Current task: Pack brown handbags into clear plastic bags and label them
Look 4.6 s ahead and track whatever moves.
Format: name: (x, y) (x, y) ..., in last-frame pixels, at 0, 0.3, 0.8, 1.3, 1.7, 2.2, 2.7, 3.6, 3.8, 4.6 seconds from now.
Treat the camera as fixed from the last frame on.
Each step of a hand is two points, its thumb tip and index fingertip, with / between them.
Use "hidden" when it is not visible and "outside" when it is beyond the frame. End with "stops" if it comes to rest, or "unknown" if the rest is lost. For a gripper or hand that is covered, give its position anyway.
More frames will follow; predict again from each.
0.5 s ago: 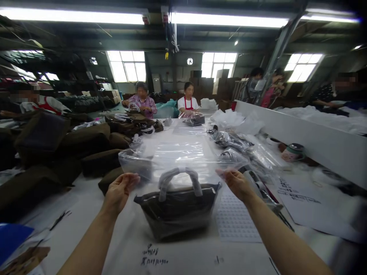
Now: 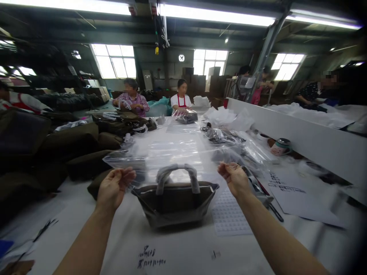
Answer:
brown handbag in clear plastic bag: (175, 199) (172, 181) (176, 214) (176, 225) (180, 222) (188, 212) (193, 194) stops
white sheet of sticker labels: (231, 212) (231, 212) (231, 212) (231, 212) (231, 212) (231, 212) (232, 192) (232, 198) (231, 198) (232, 192)
left hand: (122, 171)/(123, 171) (117, 155)/(119, 155) (138, 233)/(135, 245) (135, 233)/(144, 222) (168, 205)/(172, 201) (201, 196)/(201, 190) (215, 179)/(214, 182) (215, 190)/(215, 189) (214, 189)/(213, 188) (250, 201)/(244, 198)

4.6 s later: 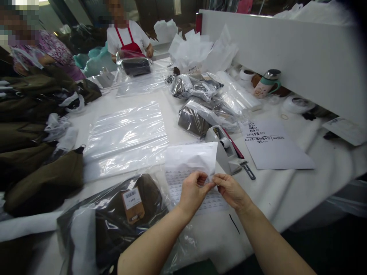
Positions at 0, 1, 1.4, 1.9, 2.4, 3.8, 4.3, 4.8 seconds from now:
brown handbag in clear plastic bag: (115, 223) (115, 223) (115, 223) (115, 223) (115, 223) (115, 223) (89, 261) (75, 260)
small white sticker label: hidden hidden (210, 175) (195, 177) hidden (58, 234) (60, 233) hidden
left hand: (214, 183)/(207, 180) (210, 174)/(213, 170) (210, 174)/(211, 175) (196, 181)/(194, 176) (102, 274)/(102, 227) outside/(41, 261) unknown
right hand: (212, 177)/(212, 181) (214, 173)/(215, 160) (214, 171)/(214, 161) (211, 171)/(212, 163) (118, 254)/(116, 255) (45, 249)/(64, 230) outside (110, 186)/(133, 196)

